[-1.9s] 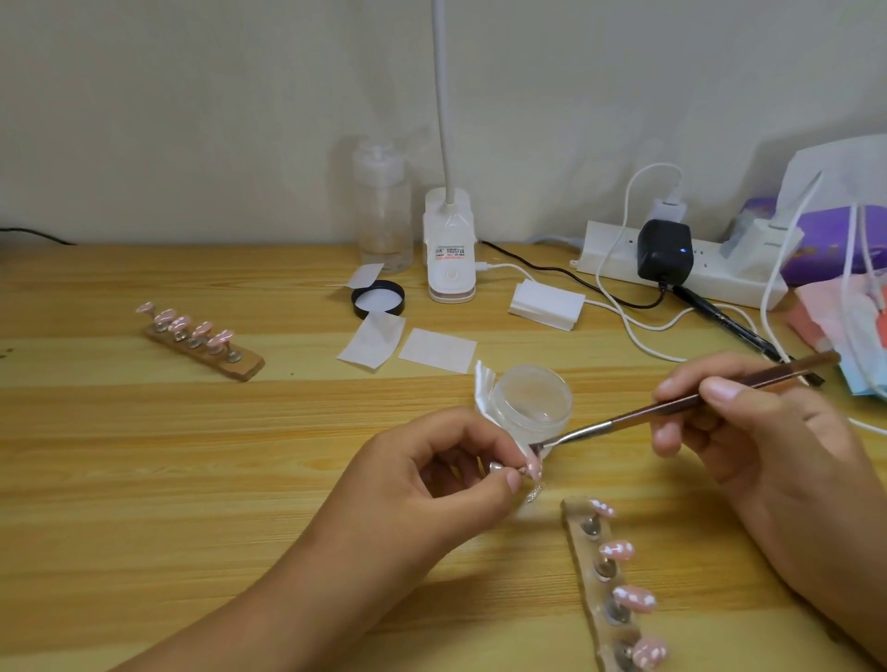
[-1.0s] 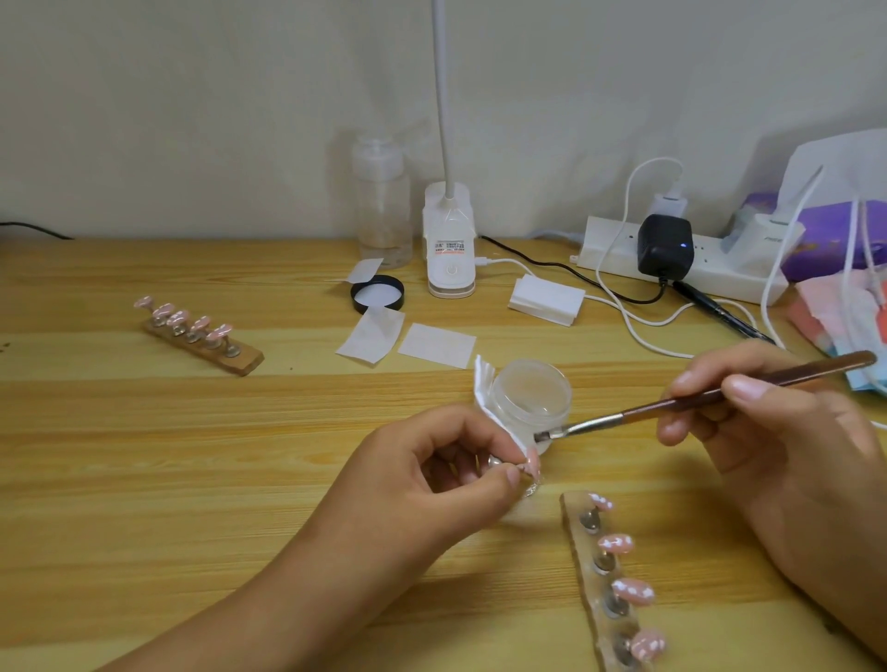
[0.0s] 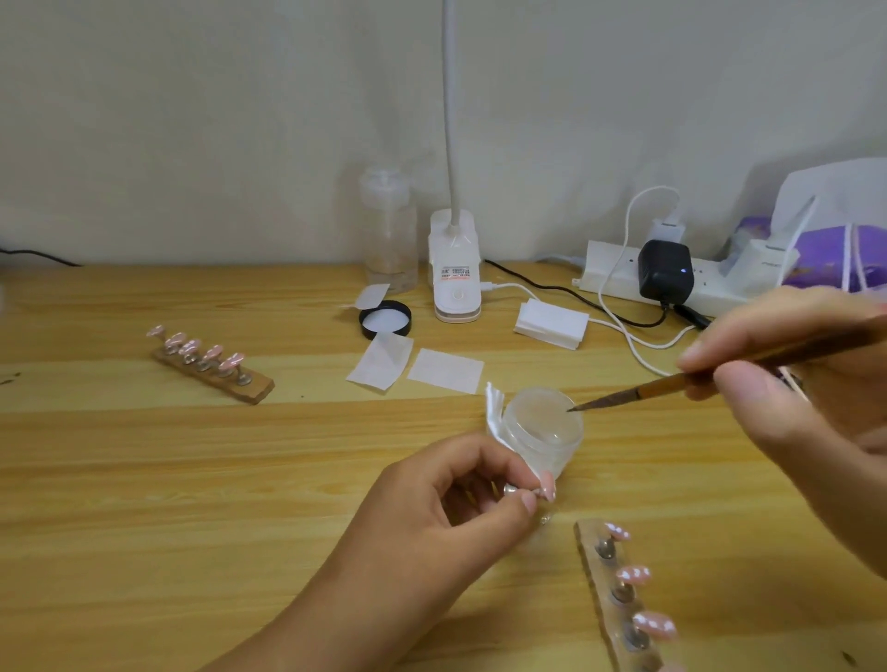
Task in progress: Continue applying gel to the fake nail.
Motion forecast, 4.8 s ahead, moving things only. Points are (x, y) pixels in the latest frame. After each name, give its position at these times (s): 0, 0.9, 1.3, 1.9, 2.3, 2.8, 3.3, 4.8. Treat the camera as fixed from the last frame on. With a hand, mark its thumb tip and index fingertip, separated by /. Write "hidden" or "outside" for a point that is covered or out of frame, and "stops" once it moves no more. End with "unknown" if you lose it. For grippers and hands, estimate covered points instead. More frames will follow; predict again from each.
brown-handled nail brush: (735, 370) hidden hidden (734, 405) (691, 441) (710, 433) stops

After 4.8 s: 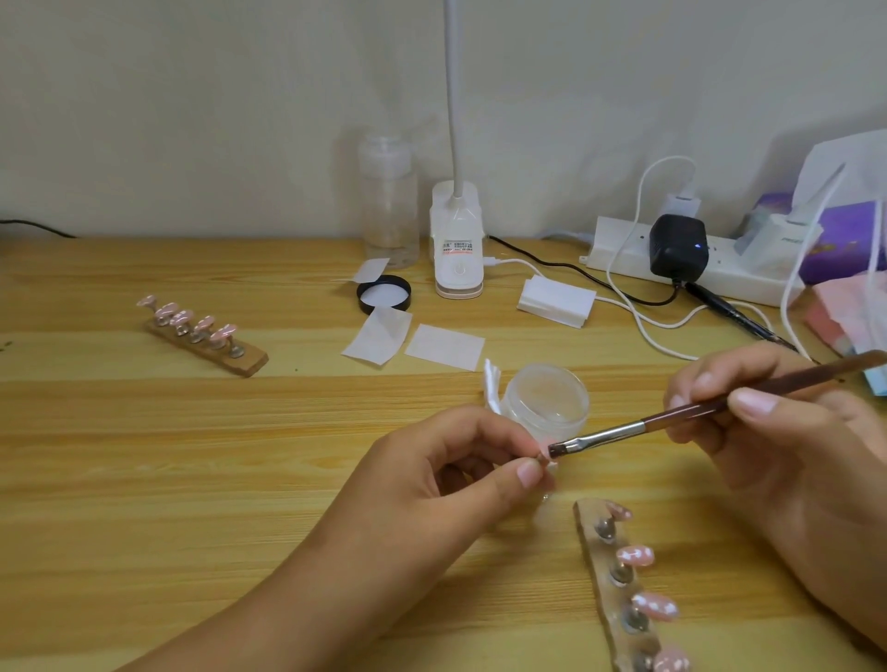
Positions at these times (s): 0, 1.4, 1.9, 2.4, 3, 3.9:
brown-handled nail brush: (719, 405) (723, 403) (709, 401) (719, 386) (712, 394) (720, 408)
pink fake nail on metal peg: (546, 460) (556, 468) (557, 479) (559, 473) (554, 460) (548, 460)
left hand: (549, 476)/(558, 463) (556, 491)/(572, 479) (554, 497)/(564, 488) (556, 491)/(568, 479) (551, 482)/(559, 467) (549, 481)/(558, 464)
right hand: (729, 406)/(702, 401) (718, 401)/(703, 407) (753, 380)/(687, 395) (767, 362)/(700, 375) (742, 371)/(686, 384) (732, 403)/(700, 406)

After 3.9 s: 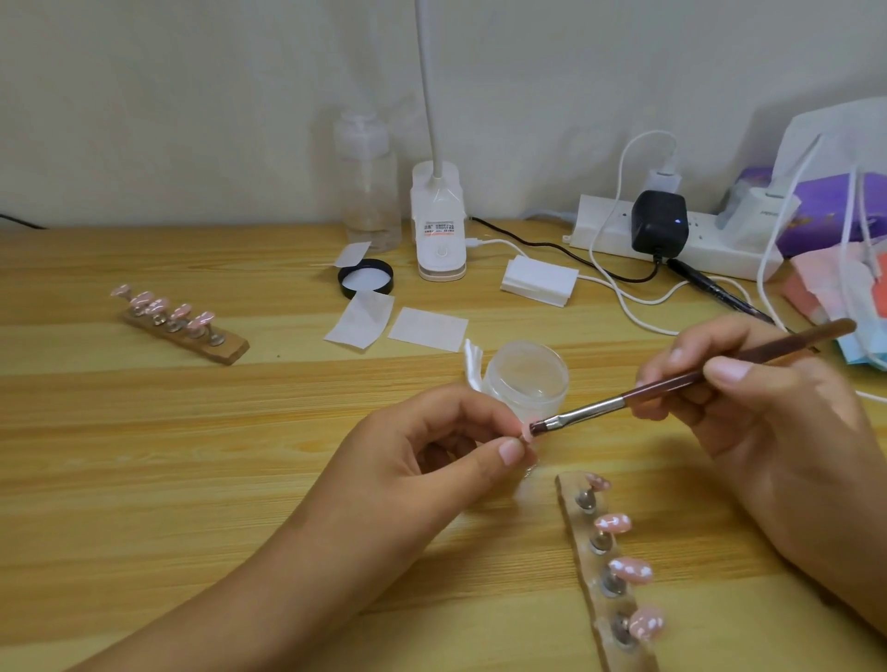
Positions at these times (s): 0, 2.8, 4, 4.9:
brown-handled nail brush: (693, 377) (720, 327) (651, 381) (669, 426)
pink fake nail on metal peg: (527, 434) outside hidden (638, 663)
left hand: (527, 454)/(537, 437) outside (441, 394)/(432, 343) (458, 389)/(430, 331)
right hand: (705, 372)/(674, 376) (730, 322)/(676, 310) (621, 396)/(626, 389) (685, 623)/outside

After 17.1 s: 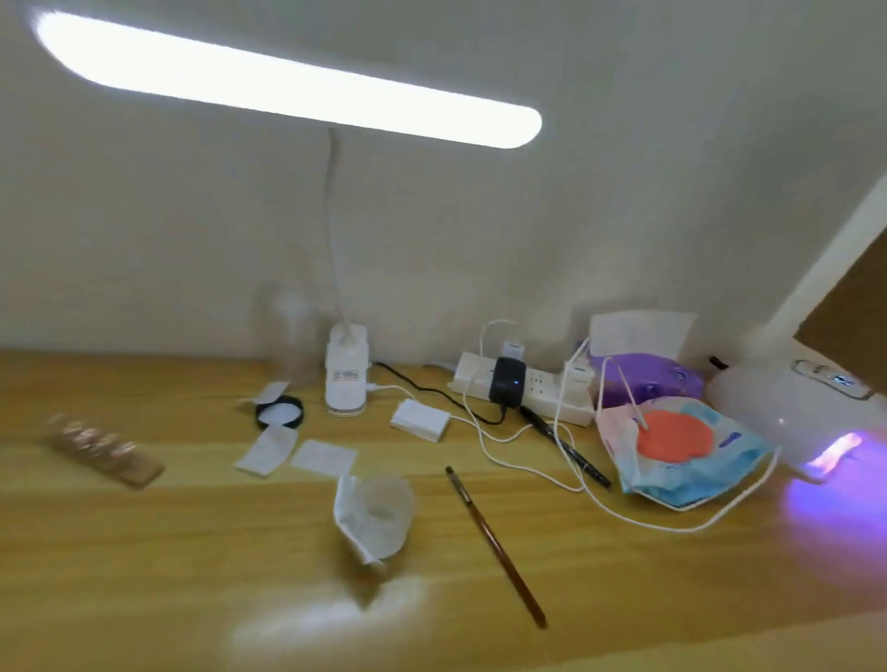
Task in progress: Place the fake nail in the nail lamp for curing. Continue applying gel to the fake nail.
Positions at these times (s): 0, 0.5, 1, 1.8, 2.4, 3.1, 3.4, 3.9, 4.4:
brown-handled nail brush: (496, 546) (496, 546) (489, 523) (557, 508) (538, 517) (522, 444) (505, 487) (480, 486) (509, 471)
wooden holder with pink fake nails: (108, 456) (108, 456) (165, 468) outside outside stops
pink fake nail on metal peg: (58, 423) (58, 423) (103, 448) (351, 618) (385, 604) (308, 501) (318, 507) (324, 519) (322, 516)
clear gel jar with white wipe attached: (376, 517) (376, 517) (376, 517) (376, 517) (376, 517) (379, 511) (389, 514) stops

